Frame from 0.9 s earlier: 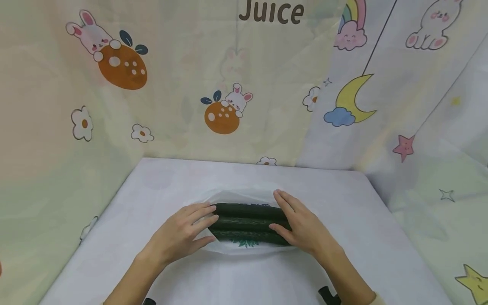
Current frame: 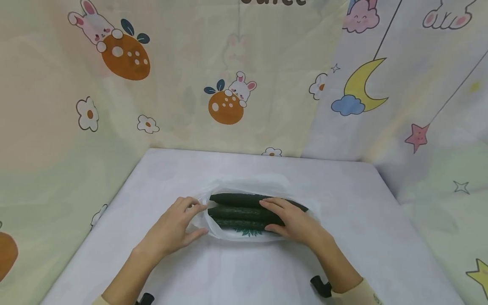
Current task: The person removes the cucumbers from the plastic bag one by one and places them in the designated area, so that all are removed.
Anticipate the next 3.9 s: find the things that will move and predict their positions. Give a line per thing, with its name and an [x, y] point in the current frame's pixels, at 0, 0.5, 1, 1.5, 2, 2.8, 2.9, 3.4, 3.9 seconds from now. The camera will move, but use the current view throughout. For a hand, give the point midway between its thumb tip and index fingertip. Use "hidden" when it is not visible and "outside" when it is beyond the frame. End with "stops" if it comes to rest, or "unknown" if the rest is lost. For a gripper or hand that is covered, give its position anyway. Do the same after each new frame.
slender dark green cucumber: [249, 214] [249, 214] [249, 214] [252, 216] [253, 217] [251, 210] [250, 207] [257, 189] [271, 178]
right hand: [265, 217] [268, 216] [267, 217] [263, 220] [266, 219] [271, 210] [273, 208] [284, 193] [300, 186]

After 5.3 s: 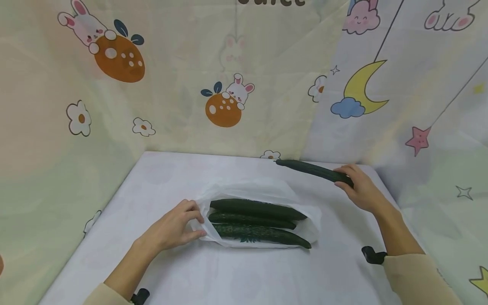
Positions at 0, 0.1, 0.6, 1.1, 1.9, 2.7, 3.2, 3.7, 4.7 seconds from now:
slender dark green cucumber: [315, 170] [318, 172] [325, 173] [328, 180] [330, 184] [334, 183] stops
right hand: [338, 179] [341, 180] [348, 180] [346, 182] [346, 185] [347, 183] [346, 183] [336, 182] [318, 189]

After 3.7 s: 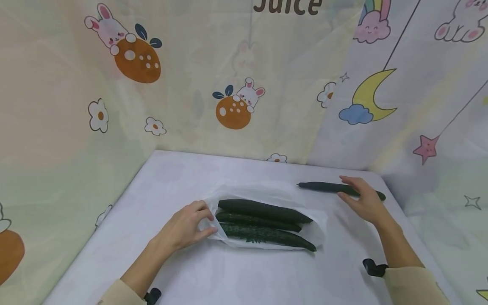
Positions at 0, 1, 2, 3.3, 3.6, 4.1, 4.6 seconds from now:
right hand: [343, 187] [325, 192] [301, 209] [275, 225] [270, 228] [269, 225] [269, 220]

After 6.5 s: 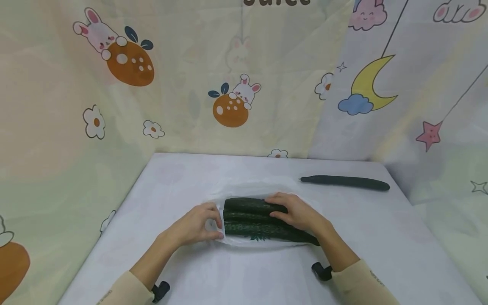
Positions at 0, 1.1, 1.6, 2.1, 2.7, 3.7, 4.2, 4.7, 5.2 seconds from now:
thick dark green cucumber: [262, 207] [261, 210] [263, 212] [261, 214] [260, 209] [239, 195] [250, 189] [279, 184] [299, 182]
right hand: [269, 210] [275, 212] [276, 214] [280, 217] [278, 213] [263, 202] [275, 195] [300, 192] [318, 190]

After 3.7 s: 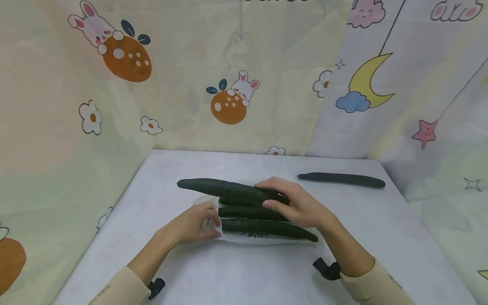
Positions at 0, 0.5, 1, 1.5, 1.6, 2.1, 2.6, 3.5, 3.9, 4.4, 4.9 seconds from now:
thick dark green cucumber: [237, 191] [249, 185] [278, 181] [298, 179] [303, 180] [320, 183] [332, 187] [341, 190] [343, 188] stops
right hand: [261, 199] [273, 192] [298, 188] [316, 187] [321, 189] [336, 191] [346, 193] [353, 193] [354, 190] [355, 189] [355, 185]

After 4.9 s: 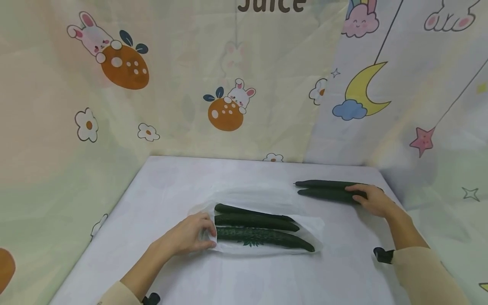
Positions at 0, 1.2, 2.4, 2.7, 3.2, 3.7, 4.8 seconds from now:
right hand: [352, 193] [337, 193] [315, 194] [307, 199] [292, 205] [282, 212] [258, 240]

